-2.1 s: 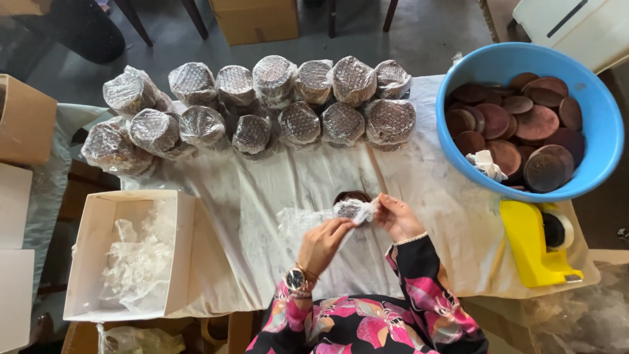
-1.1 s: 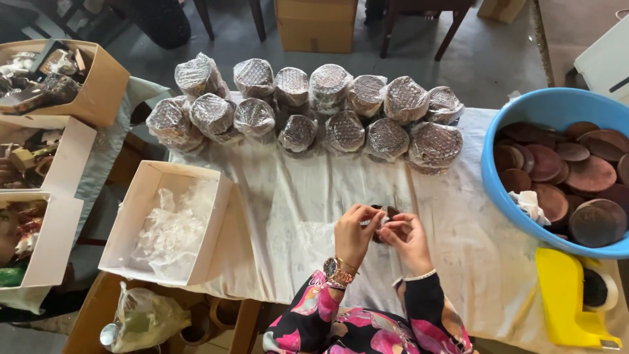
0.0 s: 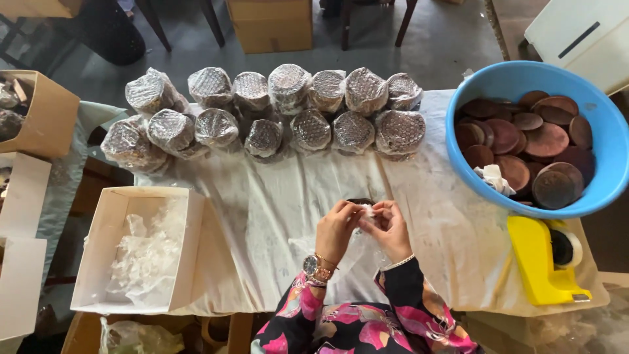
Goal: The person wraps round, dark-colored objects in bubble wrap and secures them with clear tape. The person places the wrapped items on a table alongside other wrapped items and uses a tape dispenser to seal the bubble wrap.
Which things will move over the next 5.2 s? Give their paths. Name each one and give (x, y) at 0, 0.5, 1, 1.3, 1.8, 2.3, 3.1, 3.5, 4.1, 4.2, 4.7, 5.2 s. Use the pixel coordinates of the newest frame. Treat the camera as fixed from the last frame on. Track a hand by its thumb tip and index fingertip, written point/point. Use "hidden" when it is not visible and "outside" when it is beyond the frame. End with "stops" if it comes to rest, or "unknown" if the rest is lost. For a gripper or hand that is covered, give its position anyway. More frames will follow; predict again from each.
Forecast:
clear bubble wrap sheet: (352, 241) (356, 239) (350, 255) (358, 243) (345, 247) (351, 246) (359, 243) (350, 227) (338, 233) (359, 224) (359, 225) (354, 233)
small scrap of clear tape: hidden (357, 205) (289, 184) (315, 202) hidden hidden hidden hidden hidden hidden hidden hidden
left hand: (361, 213)/(360, 211) (351, 202)/(349, 200) (285, 181)/(284, 182) (308, 202)/(309, 200) (152, 249)/(146, 244) (345, 237)/(332, 201) (337, 209)/(339, 211) (316, 204)/(321, 209) (377, 234)/(372, 210) (363, 227)/(362, 207) (338, 220)/(334, 215) (359, 223)/(358, 218)
right hand: (362, 222)/(374, 208) (364, 219)/(371, 216) (387, 226)/(395, 220) (394, 215)/(397, 208) (385, 217)/(387, 211) (367, 227)/(365, 217) (386, 220)/(380, 212) (392, 213)/(388, 202) (388, 215)/(383, 210) (394, 213)/(387, 208) (394, 215)/(386, 212) (363, 231)/(363, 214)

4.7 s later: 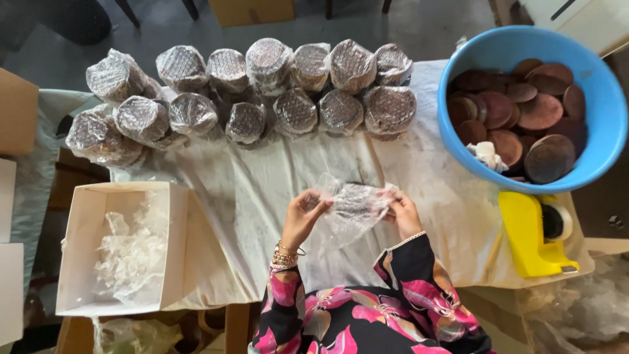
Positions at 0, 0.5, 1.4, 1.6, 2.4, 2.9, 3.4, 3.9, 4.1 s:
round dark brown wooden container: (354, 200) (354, 200) (354, 200) (354, 200) (354, 200) (353, 205) (392, 194) (361, 205) (370, 203)
clear bubble wrap sheet: (352, 208) (347, 219) (363, 216) (365, 214) (302, 199) (301, 203) (307, 209) (322, 208) (320, 205)
left hand: (330, 205)/(326, 200) (352, 208)/(351, 202) (328, 200)/(323, 193) (352, 206)/(343, 192) (318, 202)/(306, 185) (341, 218)/(314, 193) (371, 236)/(353, 201) (382, 264)/(390, 241) (375, 254)/(368, 240)
right hand: (389, 196)/(381, 193) (357, 216)/(356, 198) (391, 197)/(385, 194) (388, 199)/(382, 196) (382, 194)/(387, 186) (336, 225)/(350, 190) (379, 212)/(395, 180) (353, 223)/(361, 190) (360, 219)/(370, 188)

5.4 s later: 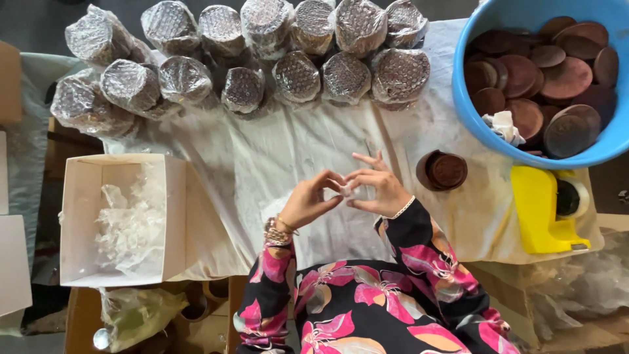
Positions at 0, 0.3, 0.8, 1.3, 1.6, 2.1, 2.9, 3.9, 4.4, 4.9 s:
clear bubble wrap sheet: (329, 216) (334, 216) (346, 197) (348, 180) (343, 181) (337, 178) (332, 180) (332, 180) (334, 177) (347, 171)
left hand: (340, 199)/(341, 183) (333, 188)/(329, 175) (319, 173)/(313, 163) (359, 200)/(354, 189) (336, 214)/(342, 208) (353, 187)/(346, 166) (359, 199)/(346, 171) (367, 189)/(346, 154) (368, 187)/(347, 152) (360, 188)/(354, 150)
right hand: (351, 202)/(348, 187) (352, 200)/(360, 194) (370, 180)/(378, 172) (383, 170)/(391, 157) (376, 181)/(380, 159) (371, 186)/(362, 174) (360, 165)/(361, 160) (365, 161)/(367, 161) (390, 146)/(392, 147) (428, 137)/(423, 137)

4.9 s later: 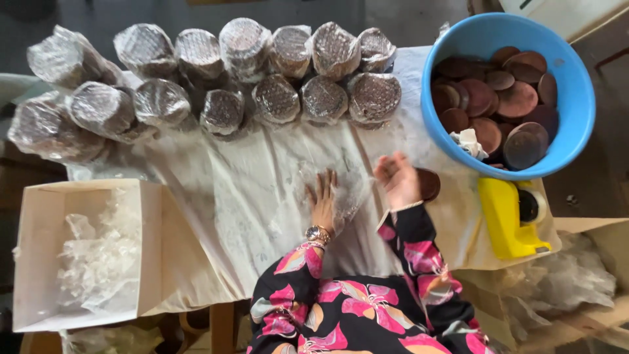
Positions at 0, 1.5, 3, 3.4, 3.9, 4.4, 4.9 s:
round dark brown wooden container: (425, 185) (425, 185) (425, 185) (425, 185) (425, 185) (414, 182) (404, 180)
clear bubble wrap sheet: (329, 192) (331, 192) (330, 197) (327, 198) (334, 204) (339, 184) (323, 185)
small scrap of clear tape: hidden (352, 187) (137, 200) hidden hidden hidden hidden
left hand: (342, 207)/(334, 171) (347, 187)/(342, 175) (136, 206)/(136, 199) (101, 238)/(100, 231) (347, 198)/(345, 197) (375, 216)/(363, 190) (355, 201)/(354, 190)
right hand: (402, 156)/(397, 156) (360, 179)/(359, 179) (345, 199)/(343, 197) (345, 199)/(344, 197) (364, 204)/(366, 200) (397, 193)/(431, 164) (387, 196)/(410, 166)

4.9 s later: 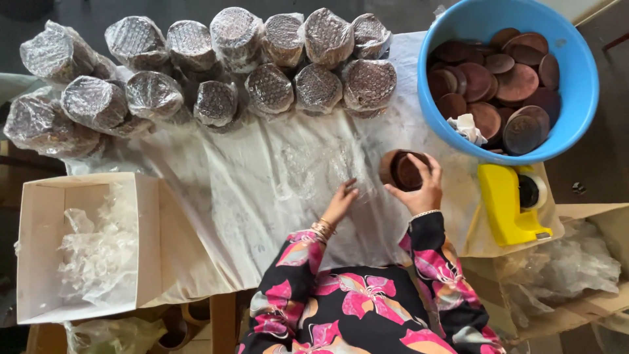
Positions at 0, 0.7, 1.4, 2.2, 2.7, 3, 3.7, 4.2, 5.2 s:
round dark brown wooden container: (404, 170) (368, 180) (358, 180) (365, 176) stops
clear bubble wrap sheet: (324, 175) (338, 173) (348, 180) (348, 180) (351, 177) (352, 180) (368, 179) (359, 178) (354, 175)
left hand: (356, 191)/(356, 180) (363, 216)/(360, 207) (360, 197)/(357, 170) (359, 175)/(348, 175) (332, 172)/(316, 163) (306, 184)/(280, 174) (364, 187)/(358, 177) (352, 177)/(351, 173) (348, 169)/(344, 168)
right hand: (387, 186)/(411, 156) (360, 199)/(368, 165) (364, 195)/(376, 157) (375, 177)/(383, 168) (372, 179)/(386, 169) (394, 182)/(407, 172) (396, 172)/(396, 156) (366, 178)/(368, 166) (364, 180)/(358, 171)

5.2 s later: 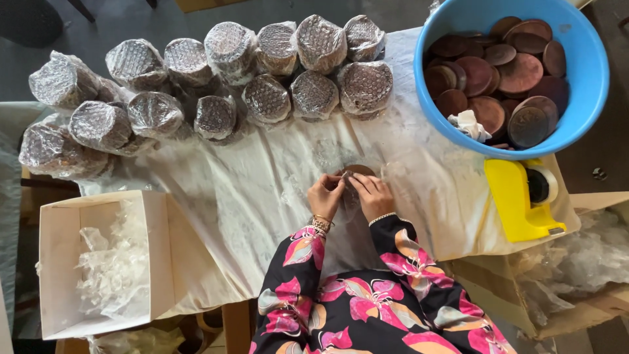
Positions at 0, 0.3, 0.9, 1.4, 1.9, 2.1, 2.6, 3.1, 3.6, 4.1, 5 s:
left hand: (342, 178)/(338, 177) (340, 177)/(333, 168) (323, 156)/(304, 148) (352, 180)/(350, 177) (351, 186)/(344, 186) (350, 181)/(340, 178) (350, 194)/(350, 180) (365, 202)/(355, 186) (359, 202)/(355, 185) (351, 199)/(352, 185) (343, 187)/(345, 177)
right hand: (358, 189)/(351, 179) (354, 190)/(351, 176) (354, 192)/(352, 177) (359, 194)/(355, 178) (364, 189)/(358, 173) (363, 190)/(359, 184) (366, 196)/(360, 180) (370, 191)/(361, 178) (378, 202)/(364, 186) (364, 195)/(361, 182) (352, 183)/(351, 175)

